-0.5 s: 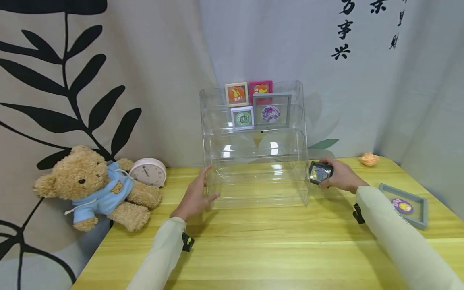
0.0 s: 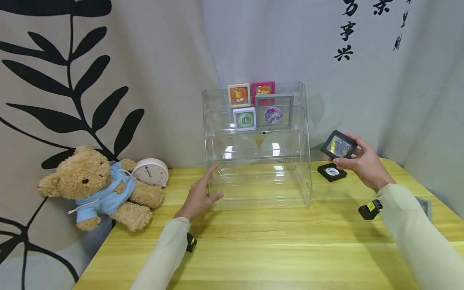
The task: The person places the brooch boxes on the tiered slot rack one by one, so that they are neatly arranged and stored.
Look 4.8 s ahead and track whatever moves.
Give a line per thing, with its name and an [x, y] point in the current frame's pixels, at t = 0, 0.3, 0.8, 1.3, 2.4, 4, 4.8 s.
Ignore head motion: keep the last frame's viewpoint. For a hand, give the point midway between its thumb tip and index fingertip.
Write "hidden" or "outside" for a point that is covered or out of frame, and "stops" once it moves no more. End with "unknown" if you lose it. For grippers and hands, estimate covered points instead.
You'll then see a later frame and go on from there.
black box with yellow and gray brooch: [339, 147] [325, 135] [275, 133] [262, 137] [245, 146] stops
right hand: [331, 147] [317, 137] [271, 134] [259, 137] [245, 144] [329, 164] [329, 168]

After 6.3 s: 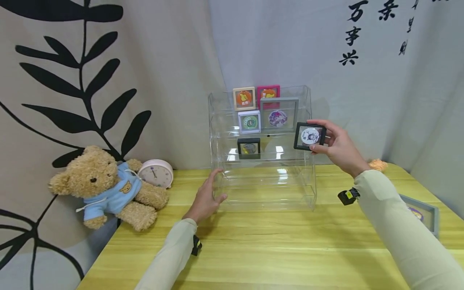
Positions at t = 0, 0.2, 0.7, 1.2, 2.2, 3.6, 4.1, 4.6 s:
black box with white brooch: [310, 136] [299, 136] [277, 138] [275, 144] stops
right hand: [304, 135] [292, 135] [274, 138] [271, 143] [272, 142] unknown

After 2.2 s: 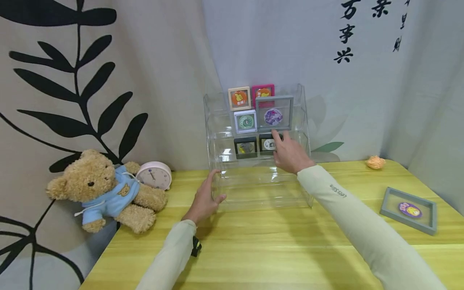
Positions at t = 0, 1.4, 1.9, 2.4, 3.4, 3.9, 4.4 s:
large gray box with purple and yellow brooch: [409, 210] hidden hidden hidden [351, 172] [293, 165] [261, 163]

